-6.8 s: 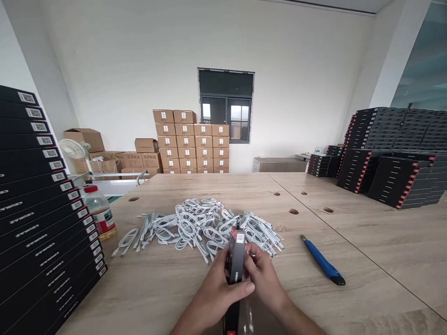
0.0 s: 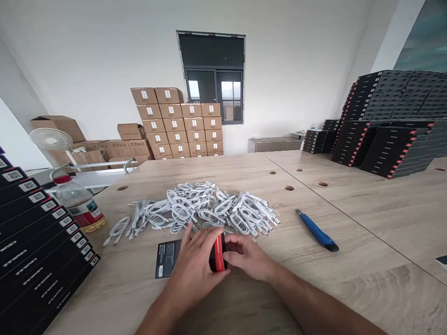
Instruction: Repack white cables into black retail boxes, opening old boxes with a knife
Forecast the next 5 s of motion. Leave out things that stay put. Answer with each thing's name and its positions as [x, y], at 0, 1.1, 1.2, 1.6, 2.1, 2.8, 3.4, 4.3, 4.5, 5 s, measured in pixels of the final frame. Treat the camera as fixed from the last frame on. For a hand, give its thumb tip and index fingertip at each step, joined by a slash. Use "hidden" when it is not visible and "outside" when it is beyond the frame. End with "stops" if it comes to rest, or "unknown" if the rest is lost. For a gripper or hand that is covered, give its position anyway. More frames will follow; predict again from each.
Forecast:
black retail box with red stripe: [192, 256] [194, 255] [188, 256] [184, 258] [186, 257] [178, 260] [166, 271] [161, 281] [160, 284] [163, 281]
coiled white cable: hidden hidden hidden hidden hidden [223, 239] [222, 243] [218, 230] [217, 232] [255, 209]
black inner tray: hidden hidden hidden [224, 236] [225, 238] [229, 232] [228, 241] [227, 250] [226, 253] [225, 243]
left hand: [221, 262]/[225, 233] [222, 262]/[229, 236] [217, 256]/[224, 234] [215, 248]/[216, 228] [219, 252]/[218, 229] [211, 248]/[213, 221] [203, 263]/[210, 233] unknown
right hand: [223, 257]/[215, 250] [233, 250]/[226, 245] [230, 248]/[224, 235] [229, 237]/[221, 237] [228, 236]/[221, 240] [241, 216]/[239, 226] [237, 233]/[236, 236] [235, 225]/[235, 234] [233, 226]/[233, 235] [255, 209]/[253, 205]

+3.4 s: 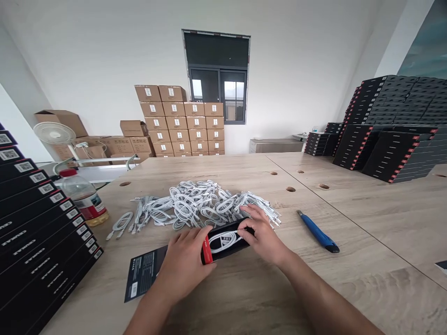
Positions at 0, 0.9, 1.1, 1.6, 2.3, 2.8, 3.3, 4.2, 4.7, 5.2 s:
black retail box with red stripe: [169, 265] [165, 274] [164, 277] [167, 275] [182, 257] [202, 233] [214, 242] [217, 262] stops
coiled white cable: [225, 240] [222, 227] [221, 229] [257, 208] hidden hidden hidden hidden hidden hidden
black inner tray: [230, 238] [229, 247] [229, 249] [228, 240] [220, 237] [212, 223] hidden hidden hidden hidden
right hand: [240, 230]/[238, 234] [238, 222]/[238, 231] [236, 223]/[236, 232] [258, 208]/[255, 204] [230, 234]/[231, 217] [233, 235]/[228, 219] [228, 253]/[229, 227] [239, 241]/[231, 236] [239, 241]/[230, 241] [239, 242]/[225, 241]

